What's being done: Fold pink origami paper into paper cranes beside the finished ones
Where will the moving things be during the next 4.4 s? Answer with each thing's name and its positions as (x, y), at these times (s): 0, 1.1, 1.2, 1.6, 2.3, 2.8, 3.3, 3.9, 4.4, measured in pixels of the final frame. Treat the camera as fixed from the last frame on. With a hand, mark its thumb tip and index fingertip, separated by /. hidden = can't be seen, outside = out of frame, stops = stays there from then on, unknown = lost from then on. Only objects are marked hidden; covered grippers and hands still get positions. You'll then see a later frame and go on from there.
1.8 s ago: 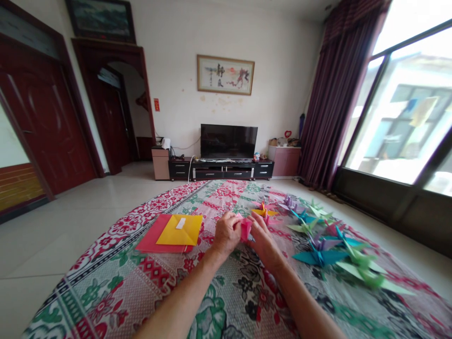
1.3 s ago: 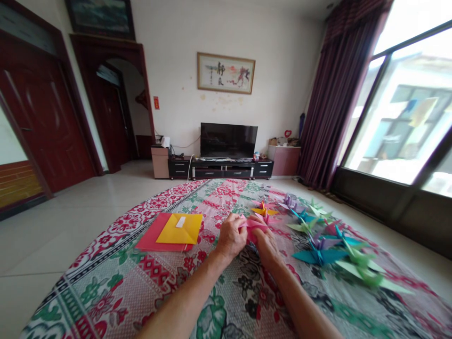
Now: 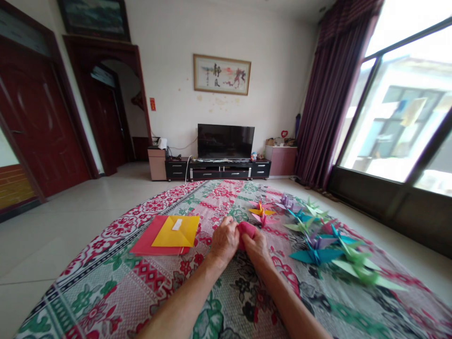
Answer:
left hand: (236, 226)/(240, 229) (233, 228)/(239, 227) (234, 229)/(241, 228) (237, 229)/(242, 225) (237, 229)/(243, 228) (237, 231)/(244, 228) (235, 230)/(242, 228) (239, 230)/(245, 218) (244, 238)/(249, 216)
right hand: (244, 233)/(240, 224) (243, 233)/(240, 224) (243, 234)/(240, 225) (244, 234)/(240, 229) (246, 226)/(240, 225) stops

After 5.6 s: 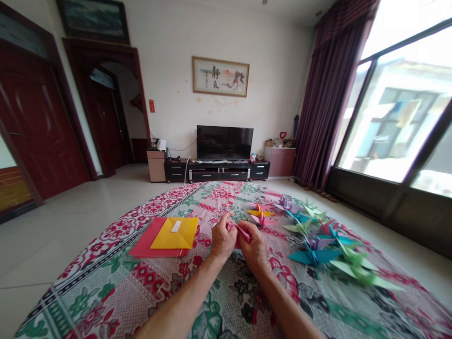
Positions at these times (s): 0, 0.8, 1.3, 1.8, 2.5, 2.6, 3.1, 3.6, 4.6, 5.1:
partly folded pink origami paper: (240, 231) (235, 229) (241, 234) (236, 232) (233, 237) (234, 234) (236, 229) (236, 226) (239, 228) (240, 226)
left hand: (233, 226)/(233, 211) (232, 229)/(234, 212) (237, 231)/(234, 214) (233, 225)/(235, 228) (233, 222)/(236, 224) (233, 222)/(237, 226) (236, 231)/(235, 236) (237, 230)/(236, 235) (229, 224)/(232, 221) (230, 225)/(231, 225)
right hand: (239, 232)/(238, 225) (237, 236)/(239, 218) (244, 227)/(242, 229) (240, 231)/(238, 232) (238, 232)/(238, 239) (240, 230)/(239, 236) (242, 228)/(240, 232) (242, 229)/(244, 224) stops

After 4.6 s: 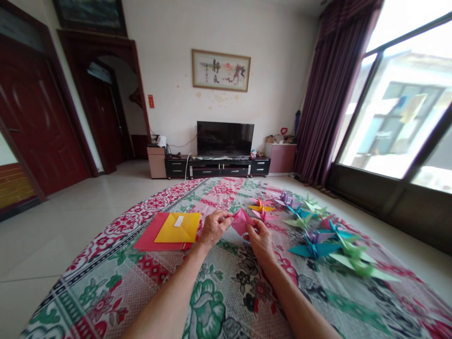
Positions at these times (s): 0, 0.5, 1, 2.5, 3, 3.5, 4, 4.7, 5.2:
partly folded pink origami paper: (241, 222) (242, 221) (238, 222) (242, 226) (243, 229) (241, 229) (243, 228) stops
left hand: (231, 219)/(234, 216) (232, 219)/(233, 220) (238, 222)/(239, 223) (237, 224)/(237, 223) (236, 227)/(238, 221) (234, 226)/(237, 226) (234, 228)/(236, 227) (237, 226)/(242, 224) (242, 225)/(244, 223)
right hand: (246, 223)/(246, 221) (248, 222)/(247, 220) (245, 225)/(243, 223) (244, 224)/(242, 226) (245, 226)/(243, 224) (243, 227)/(240, 224) (245, 228)/(243, 223) (244, 228)/(244, 225) (242, 228)/(243, 230)

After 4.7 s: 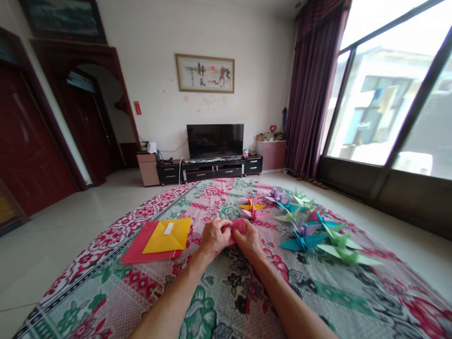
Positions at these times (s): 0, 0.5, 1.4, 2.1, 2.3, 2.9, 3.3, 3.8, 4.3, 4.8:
right hand: (234, 228)/(235, 226) (233, 229)/(234, 231) (229, 231)/(230, 232) (233, 230)/(233, 234) (238, 225)/(235, 231) (240, 220)/(244, 233) (244, 219)/(246, 232) (243, 218)/(239, 227) (243, 218)/(238, 220) (240, 220)/(235, 219)

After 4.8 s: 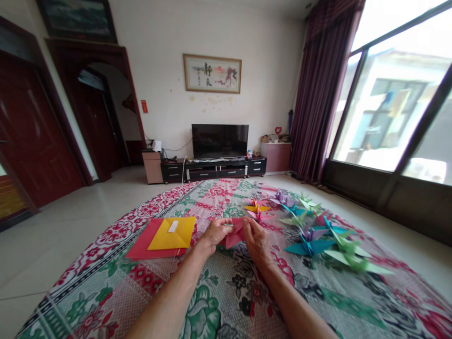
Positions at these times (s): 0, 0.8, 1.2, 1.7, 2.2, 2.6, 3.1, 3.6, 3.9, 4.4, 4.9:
left hand: (238, 228)/(237, 224) (238, 227)/(234, 219) (234, 230)/(235, 220) (227, 230)/(232, 220) (230, 232)/(235, 222) (233, 229)/(233, 229) (232, 226)/(233, 224) (234, 227)/(234, 229) (232, 226)/(233, 227) (233, 229)/(233, 233) (231, 224)/(232, 228)
right hand: (245, 221)/(240, 220) (246, 220)/(241, 223) (245, 221)/(240, 223) (236, 229)/(234, 221) (237, 230)/(236, 220) (238, 227)/(236, 223) (236, 229)/(239, 215) (233, 235)/(233, 220) (231, 235)/(234, 219) (234, 229)/(238, 217) (233, 229)/(234, 221)

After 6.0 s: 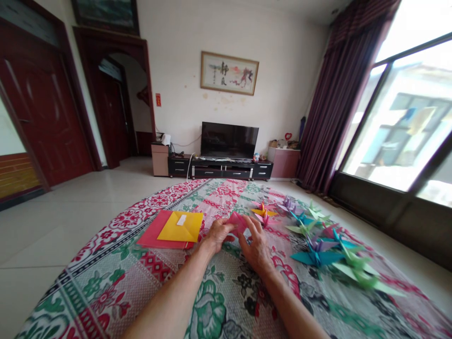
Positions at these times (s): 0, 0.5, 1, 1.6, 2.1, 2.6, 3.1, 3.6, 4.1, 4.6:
right hand: (241, 233)/(242, 215) (244, 231)/(241, 219) (247, 232)/(243, 227) (248, 233)/(244, 230) (247, 235)/(243, 233) (246, 234)/(242, 233) (249, 226)/(246, 225) (245, 230)/(242, 228) (245, 228)/(245, 229) (243, 230)/(243, 222)

